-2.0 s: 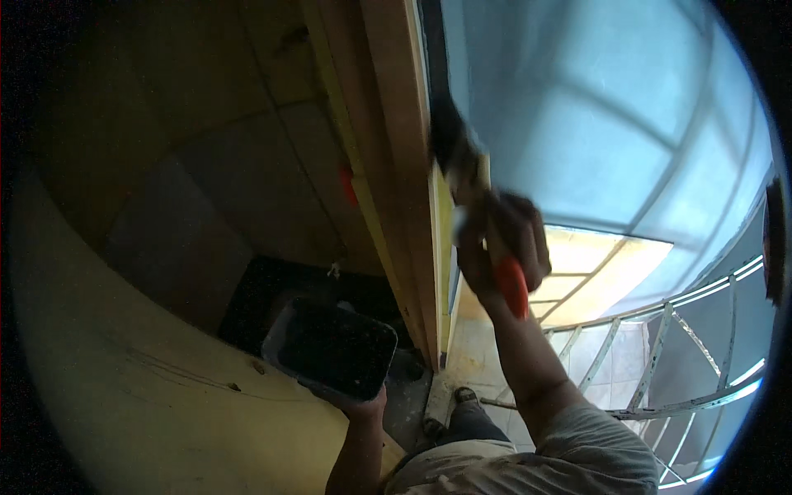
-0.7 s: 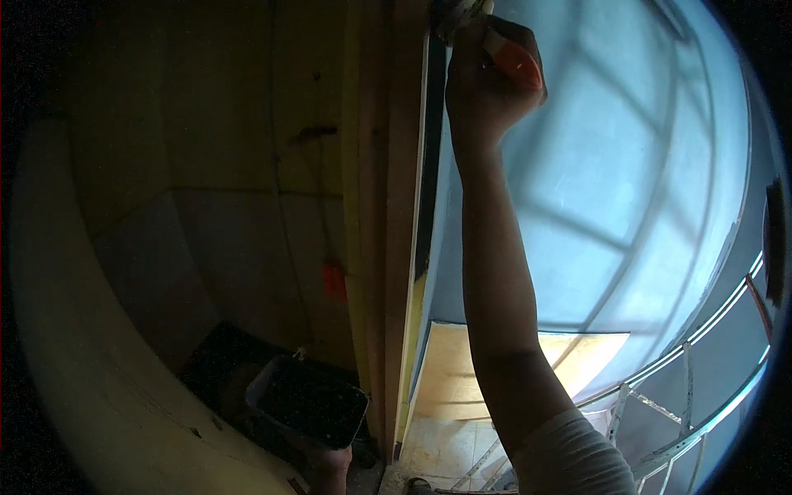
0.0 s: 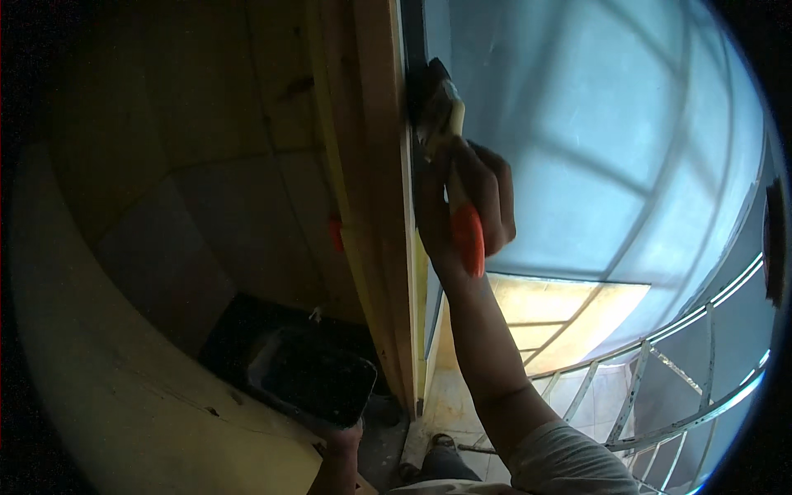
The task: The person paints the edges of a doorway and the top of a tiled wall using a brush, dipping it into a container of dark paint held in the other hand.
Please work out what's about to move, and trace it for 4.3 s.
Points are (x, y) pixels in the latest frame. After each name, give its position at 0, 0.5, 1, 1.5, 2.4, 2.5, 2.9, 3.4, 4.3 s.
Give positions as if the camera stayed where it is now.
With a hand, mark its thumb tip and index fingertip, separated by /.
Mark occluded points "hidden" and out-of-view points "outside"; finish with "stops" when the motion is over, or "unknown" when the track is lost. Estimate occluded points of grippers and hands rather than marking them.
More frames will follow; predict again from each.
paintbrush with orange-tipped handle: (448, 155) (443, 265) (453, 318) (459, 297) (462, 294) (464, 301) (450, 317) stops
plastic container of dark paint: (312, 379) (295, 375) (298, 369) (290, 374) (294, 361) (291, 364) (284, 367) stops
left hand: (351, 400)/(299, 386) (313, 403)/(267, 379) (304, 390)/(268, 359) (264, 405)/(266, 358) (277, 391)/(269, 340) (268, 398)/(269, 342) (256, 399)/(261, 347) unknown
right hand: (437, 158)/(457, 138) (432, 274)/(449, 266) (442, 333)/(461, 325) (455, 307)/(469, 296) (462, 295)/(475, 283) (456, 307)/(479, 293) (443, 326)/(459, 316) (443, 336)/(464, 324) (443, 343)/(460, 333)

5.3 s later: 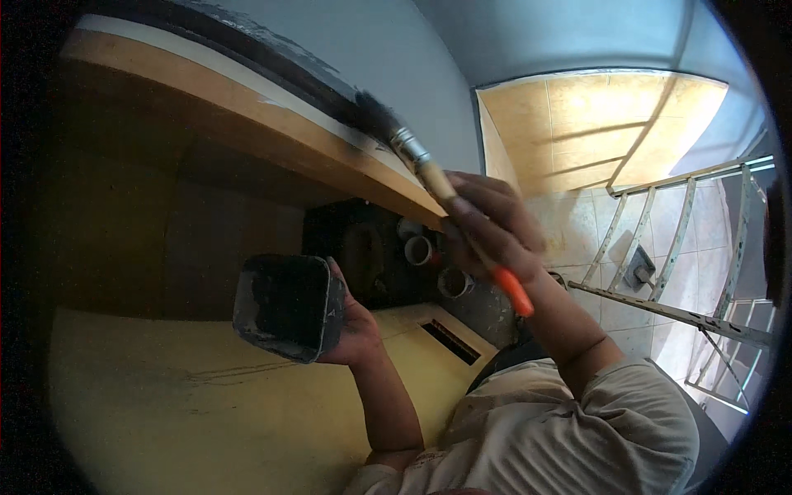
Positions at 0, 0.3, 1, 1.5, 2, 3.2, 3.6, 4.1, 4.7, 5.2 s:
paintbrush with orange-tipped handle: (439, 192) (445, 210) (468, 222) (469, 226) (485, 223) (485, 212) (469, 224) (475, 230) (464, 225) (302, 111)
plastic container of dark paint: (288, 307) (284, 312) (285, 307) (283, 314) (280, 320) (282, 315) (284, 315) (275, 321) (270, 326) (279, 319)
right hand: (455, 221)/(471, 196) (455, 239)/(463, 229) (468, 247)/(471, 228) (471, 241)/(470, 226) (487, 239)/(491, 220) (486, 222)/(489, 207) (469, 240)/(469, 225) (471, 257)/(474, 234) (469, 227)/(467, 213) (306, 125)/(277, 80)

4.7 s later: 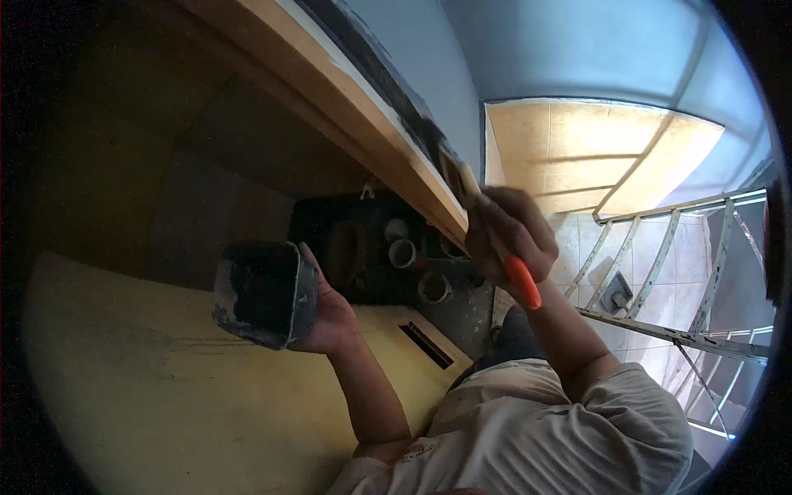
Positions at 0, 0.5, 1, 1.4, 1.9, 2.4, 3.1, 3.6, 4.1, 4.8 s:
paintbrush with orange-tipped handle: (476, 208) (383, 70) (475, 218) (563, 208) (465, 11) (390, 44) (443, 106) (483, 213) (475, 194) (519, 246)
plastic container of dark paint: (265, 293) (275, 287) (280, 276) (275, 273) (282, 270) (278, 274) (282, 265) (309, 252) (366, 250) (418, 264)
left hand: (249, 333)/(236, 277) (261, 335)/(248, 271) (270, 319)/(257, 263) (266, 322)/(250, 269) (268, 313)/(262, 260) (269, 316)/(264, 267) (266, 314)/(267, 256) (289, 289)/(295, 244) (361, 277)/(355, 238) (414, 290)/(400, 264)
right hand: (479, 212)/(482, 196) (376, 85)/(377, 37) (484, 234)/(485, 224) (593, 214)/(581, 203) (481, 61)/(508, 2) (392, 73)/(395, 20) (441, 125)/(448, 88) (483, 225)/(482, 210) (469, 190)/(468, 183) (510, 246)/(519, 235)

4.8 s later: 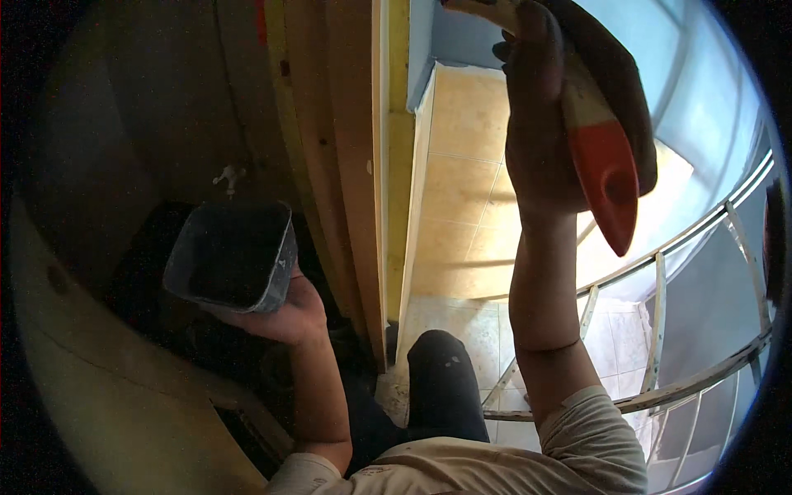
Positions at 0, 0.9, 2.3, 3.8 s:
paintbrush with orange-tipped handle: (557, 68) outside outside (448, 130)
plastic container of dark paint: (231, 256) (212, 295) (206, 301) (210, 308)
left hand: (203, 308)/(200, 247) (192, 340)/(186, 292) (194, 352)/(184, 301) (214, 333)/(189, 313)

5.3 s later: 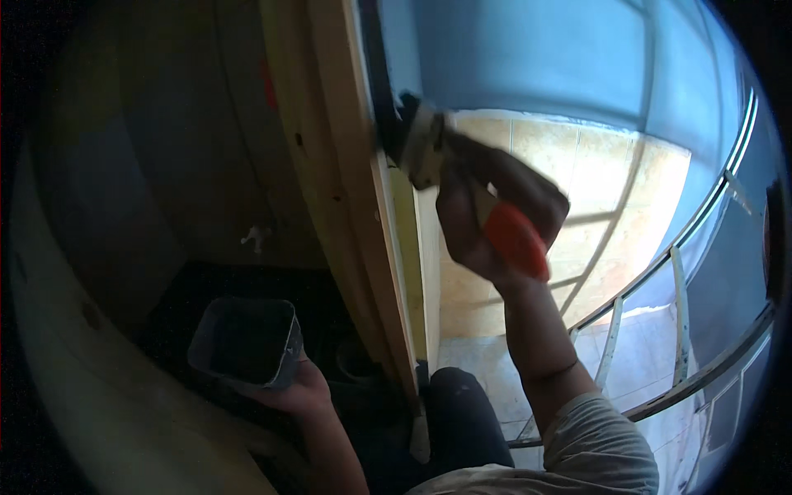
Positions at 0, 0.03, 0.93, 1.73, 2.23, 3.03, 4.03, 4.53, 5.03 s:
paintbrush with orange-tipped handle: (458, 176) (461, 158) (450, 162) (446, 191) (424, 200) (450, 193) (462, 201) (477, 65) outside
left hand: (230, 375)/(224, 328) (230, 370)/(226, 324) (229, 375)/(224, 331) (238, 372)/(234, 344) (241, 379)/(233, 341) (245, 380)/(231, 347) unknown
right hand: (451, 154)/(453, 122) (455, 144)/(459, 111) (434, 167)/(444, 137) (445, 182)/(430, 152) (422, 199)/(407, 152) (443, 187)/(431, 167) (443, 199)/(435, 189) outside outside

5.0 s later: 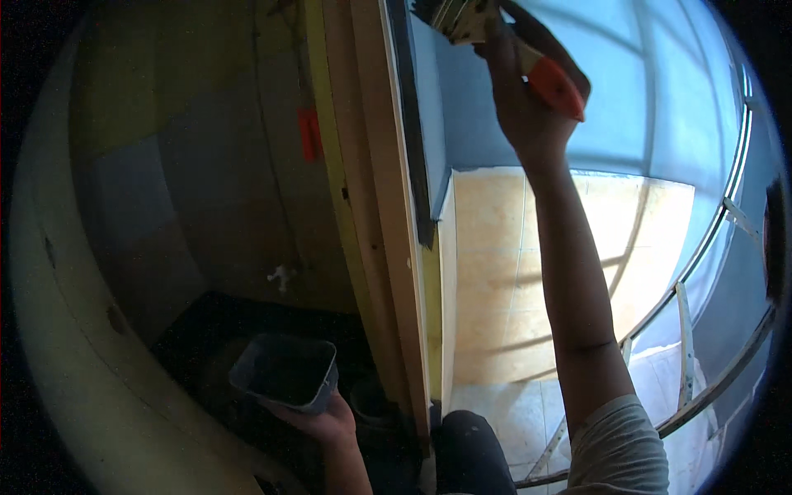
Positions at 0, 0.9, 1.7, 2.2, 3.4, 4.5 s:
paintbrush with orange-tipped handle: (497, 40) (449, 68) (445, 258) (448, 318) (461, 313) (473, 326)
plastic container of dark paint: (283, 372) (288, 367) (297, 378) (305, 400) (305, 409) (304, 412)
left hand: (265, 404)/(264, 367) (264, 400)/(267, 360) (280, 403)/(270, 364) (289, 415)/(283, 388) (281, 425)/(286, 393) (283, 432)/(285, 400)
right hand: (493, 31)/(504, 5) (443, 76)/(448, 40) (443, 278)/(452, 237) (443, 338)/(455, 308) (466, 316)/(462, 288) (468, 324)/(473, 290)

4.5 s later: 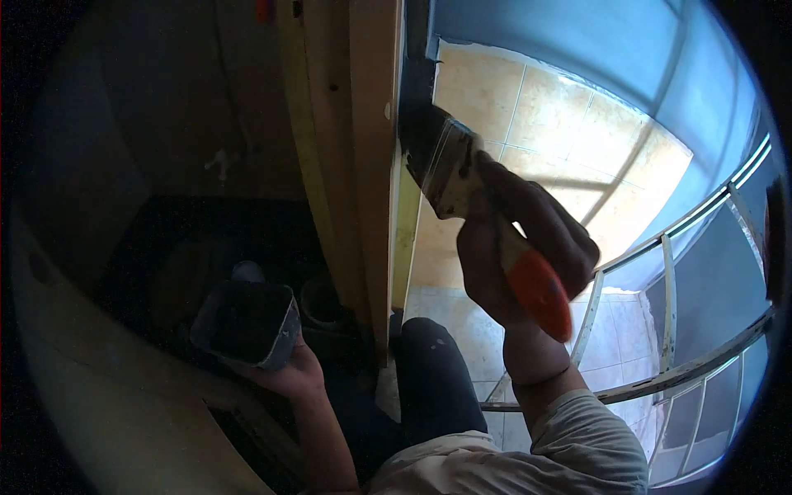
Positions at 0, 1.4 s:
paintbrush with orange-tipped handle: (480, 210) (439, 254)
right hand: (468, 206)/(489, 151) (450, 263)/(452, 236)

